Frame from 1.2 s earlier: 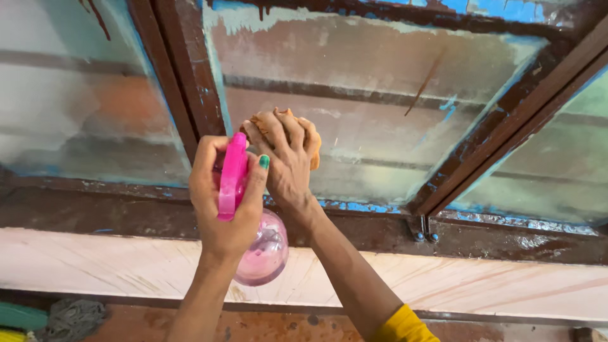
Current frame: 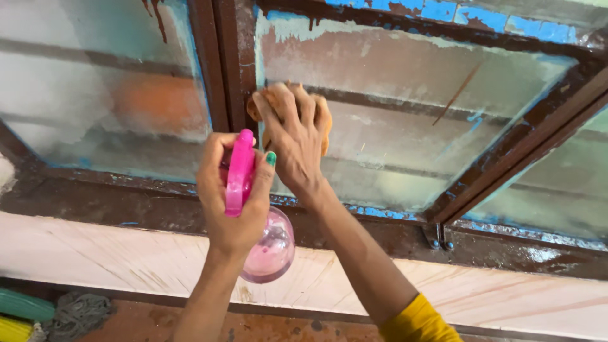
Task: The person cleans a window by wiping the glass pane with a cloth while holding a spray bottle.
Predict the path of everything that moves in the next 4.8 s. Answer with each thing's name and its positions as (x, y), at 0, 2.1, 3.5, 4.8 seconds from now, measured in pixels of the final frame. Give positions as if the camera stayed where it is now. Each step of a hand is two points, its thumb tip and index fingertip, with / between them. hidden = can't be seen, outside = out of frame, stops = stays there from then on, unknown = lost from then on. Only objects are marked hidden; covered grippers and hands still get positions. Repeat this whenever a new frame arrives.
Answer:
pink spray bottle: (253, 211) (268, 314) (321, 298) (362, 282)
orange cloth: (293, 114) hidden (350, 146) (385, 147)
left hand: (270, 156)/(252, 148) (284, 247)/(261, 238) (338, 238)/(320, 226) (383, 227)/(370, 219)

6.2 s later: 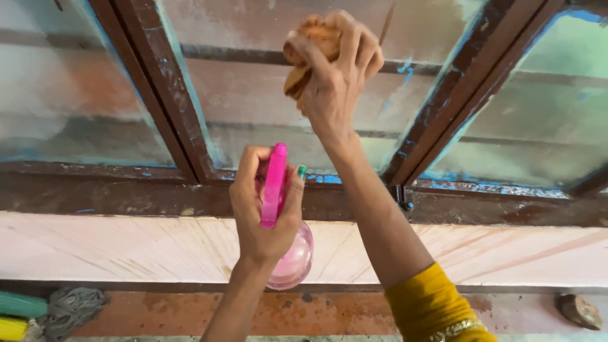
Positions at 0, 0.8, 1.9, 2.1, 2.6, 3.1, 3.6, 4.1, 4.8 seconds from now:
pink spray bottle: (279, 220) (249, 219) (224, 223) (210, 225) (189, 228) (201, 218) (213, 224) (266, 208) (305, 208)
orange cloth: (318, 55) (282, 82) (232, 53) (240, 115) (219, 102) (201, 42) (275, 34) (296, 106) (364, 75)
left hand: (299, 169)/(284, 162) (266, 165)/(249, 157) (240, 171)/(222, 164) (225, 172)/(205, 160) (205, 173)/(183, 163) (216, 168)/(195, 159) (233, 171)/(215, 164) (286, 160)/(271, 151) (325, 158)/(313, 150)
right hand: (294, 69)/(292, 53) (264, 92)/(252, 74) (225, 74)/(203, 50) (223, 118)/(202, 98) (211, 105)/(179, 75) (202, 62)/(168, 17) (256, 51)/(239, 32) (287, 119)/(277, 103) (344, 78)/(338, 70)

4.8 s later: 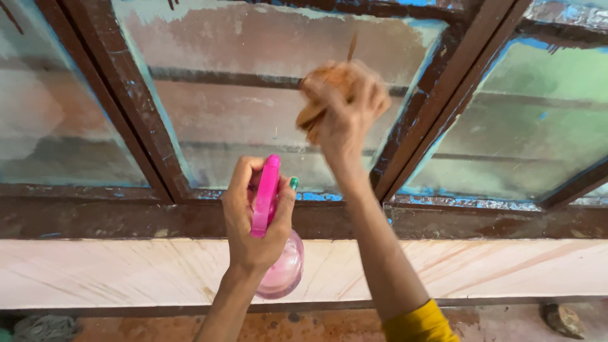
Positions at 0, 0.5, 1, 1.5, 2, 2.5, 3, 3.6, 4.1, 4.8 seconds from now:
pink spray bottle: (270, 231) (282, 224) (287, 224) (293, 226) (295, 230) (271, 234) (267, 241) (273, 217) (281, 193) (262, 204)
orange cloth: (333, 95) (323, 135) (339, 124) (372, 90) (379, 77) (362, 89) (349, 131) (346, 91) (354, 60) (355, 57)
left hand: (290, 179)/(277, 172) (308, 178)/(294, 169) (313, 181)/(299, 175) (320, 186)/(306, 178) (323, 191)/(311, 180) (298, 188)/(287, 177) (298, 201)/(286, 189) (306, 184)/(292, 168) (310, 176)/(297, 162) (289, 184)/(278, 169)
right hand: (314, 98)/(307, 91) (309, 134)/(304, 122) (347, 123)/(332, 102) (378, 95)/(372, 65) (381, 90)/(387, 57) (364, 100)/(400, 60) (355, 135)/(391, 106) (342, 103)/(388, 59) (352, 87)/(383, 27) (355, 78)/(404, 27)

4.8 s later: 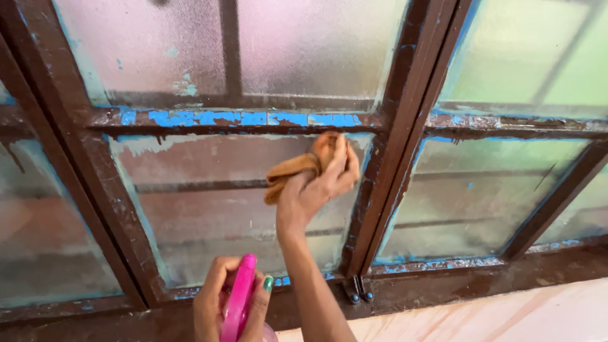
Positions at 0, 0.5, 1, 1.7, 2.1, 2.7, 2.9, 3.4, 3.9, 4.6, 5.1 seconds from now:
pink spray bottle: (239, 302) (238, 312) (244, 311) (252, 315) (256, 315) (267, 321) (266, 325) (274, 326) (281, 327) (272, 318) (270, 330)
orange cloth: (309, 163) (321, 162) (309, 170) (302, 162) (294, 192) (306, 192) (318, 161) (338, 161) (334, 186) (309, 150) (291, 194)
left hand: (264, 278)/(253, 265) (263, 285)/(252, 272) (268, 284)/(256, 270) (273, 277)/(261, 266) (276, 280)/(264, 269) (286, 284)/(275, 273) (287, 288)/(275, 278) (295, 293)/(285, 282) (301, 291)/(290, 280) (291, 287)/(282, 274) (294, 293)/(283, 283)
right hand: (312, 177)/(341, 141) (313, 178)/(343, 144) (309, 181)/(318, 151) (296, 173)/(297, 143) (281, 193)/(273, 175) (294, 192)/(285, 177) (321, 176)/(313, 148) (335, 169)/(331, 146) (332, 186)/(330, 167) (299, 161)/(292, 137) (280, 195)/(269, 177)

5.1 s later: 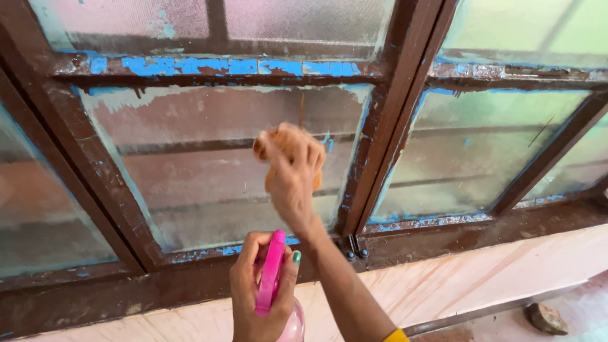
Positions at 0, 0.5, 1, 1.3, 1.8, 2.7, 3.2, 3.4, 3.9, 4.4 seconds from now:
pink spray bottle: (273, 290) (261, 290) (260, 261) (255, 257) (238, 244) (265, 229) (265, 225) (266, 226) (248, 234) (211, 258)
orange cloth: (287, 156) (286, 178) (285, 168) (288, 120) (289, 115) (286, 181) (312, 128) (309, 183) (293, 159) (241, 143)
left hand: (295, 254)/(283, 244) (280, 240)/(270, 232) (293, 213)/(271, 205) (290, 219)/(263, 196) (270, 192)/(235, 170) (282, 182)/(251, 168) (285, 182)/(257, 168) (285, 186)/(260, 173) (266, 192)/(238, 184) (226, 219)/(200, 212)
right hand: (276, 157)/(263, 137) (273, 173)/(263, 155) (265, 173)/(259, 147) (280, 134)/(266, 108) (278, 130)/(264, 107) (259, 196)/(256, 175) (315, 137)/(305, 116) (304, 182)/(301, 165) (284, 162)/(280, 146) (233, 155)/(216, 138)

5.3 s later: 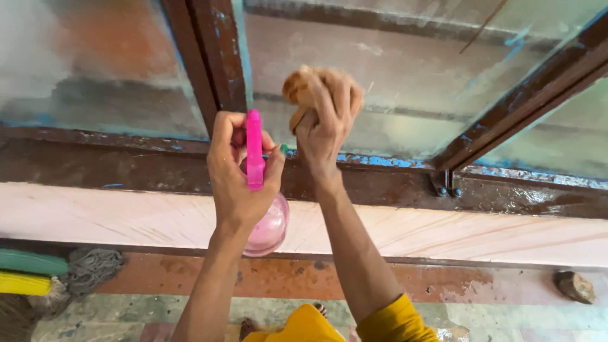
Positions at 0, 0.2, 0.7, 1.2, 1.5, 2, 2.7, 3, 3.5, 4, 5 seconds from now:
pink spray bottle: (258, 186) (254, 189) (233, 192) (235, 195) (232, 204) (212, 216) (240, 212) (247, 216) (260, 224) (294, 236) (331, 236)
orange cloth: (309, 93) (288, 30) (279, 33) (268, 94) (275, 24) (279, 68) (281, 40) (276, 71) (329, 41) (348, 112) (396, 88)
left hand: (280, 148)/(257, 132) (277, 150)/(251, 133) (259, 153)/(229, 135) (266, 155)/(238, 137) (263, 168)/(240, 147) (246, 175)/(222, 157) (273, 164)/(252, 147) (276, 166)/(263, 153) (288, 181)/(272, 168) (316, 201)/(305, 186) (355, 202)/(346, 187)
right hand: (304, 92)/(298, 68) (299, 23)/outside (258, 36)/(237, 9) (255, 108)/(241, 78) (276, 38)/(264, 6) (264, 82)/(244, 75) (271, 68)/(250, 58) (263, 90)/(246, 76) (317, 62)/(292, 57) (346, 118)/(322, 123) (366, 93)/(367, 79)

